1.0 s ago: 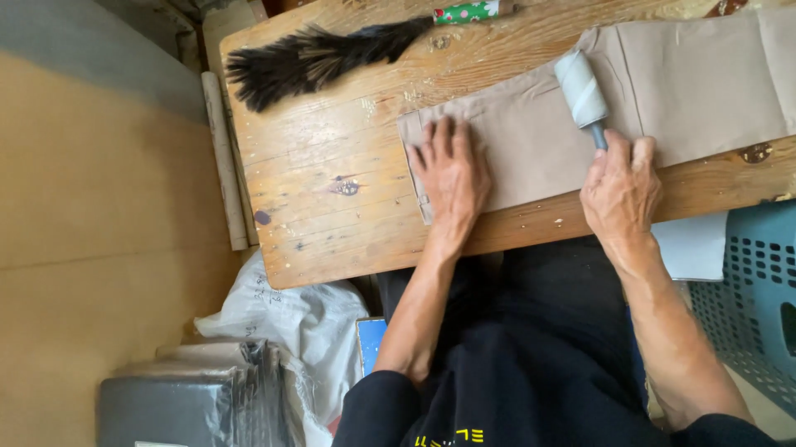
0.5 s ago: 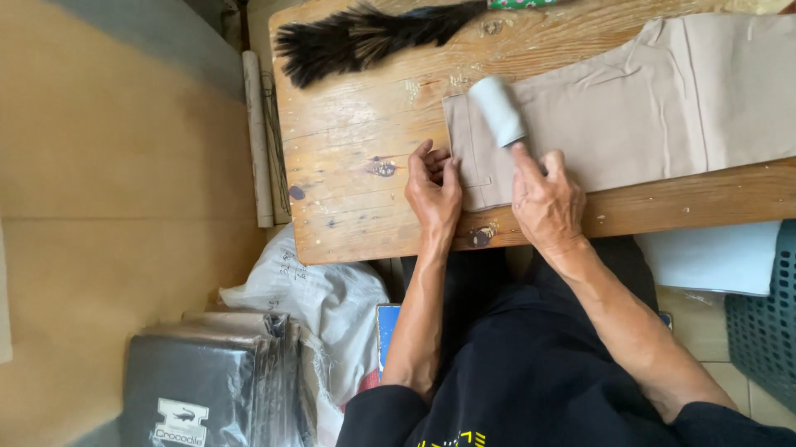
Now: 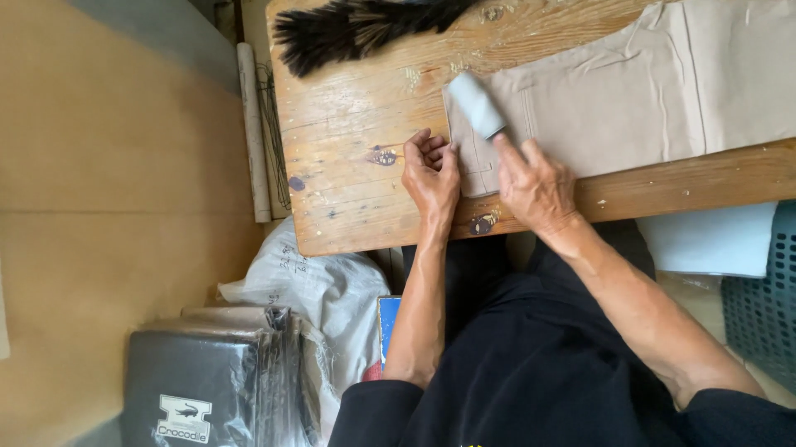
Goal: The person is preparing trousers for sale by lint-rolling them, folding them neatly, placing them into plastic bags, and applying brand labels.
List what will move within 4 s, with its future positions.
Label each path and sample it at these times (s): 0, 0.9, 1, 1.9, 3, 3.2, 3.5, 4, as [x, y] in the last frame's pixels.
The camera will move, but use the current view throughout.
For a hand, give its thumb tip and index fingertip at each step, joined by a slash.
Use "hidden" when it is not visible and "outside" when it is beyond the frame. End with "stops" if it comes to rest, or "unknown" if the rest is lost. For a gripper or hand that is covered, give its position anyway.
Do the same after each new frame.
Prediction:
white lint roller with grey handle: [480, 112] [568, 115] [609, 118] [615, 161] [448, 141] [476, 84] [474, 135] [500, 161]
left hand: [452, 145]/[426, 131] [450, 145]/[431, 134] [451, 145]/[433, 134] [448, 146]/[431, 135] [387, 168]/[383, 136] stops
right hand: [507, 158]/[497, 139] [565, 178]/[565, 156] [589, 175]/[594, 151] [602, 216]/[605, 196] [493, 153]/[479, 142] [499, 135]/[490, 120] [503, 176]/[497, 164] [512, 208]/[511, 194]

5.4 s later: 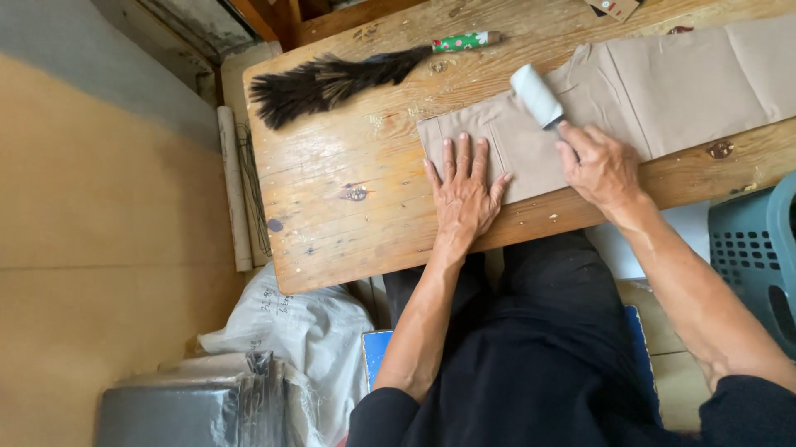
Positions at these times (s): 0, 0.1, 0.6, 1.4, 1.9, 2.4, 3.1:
white lint roller with grey handle: [541, 102] [578, 78] [575, 120] [550, 185] [559, 181] [661, 144] [679, 152]
beige trousers: [634, 99] [634, 99] [634, 99] [634, 99] [634, 99] [643, 96] [561, 134]
left hand: [509, 175]/[481, 139] [509, 175]/[482, 139] [511, 173]/[483, 140] [511, 175]/[483, 142] [507, 177]/[480, 142] [549, 176]/[521, 135] [474, 202]/[447, 164]
right hand: [574, 131]/[574, 118] [586, 123]/[589, 108] [588, 166]/[588, 154] [572, 227]/[576, 212] [583, 219]/[585, 205] [647, 194]/[661, 181] [653, 198]/[667, 182]

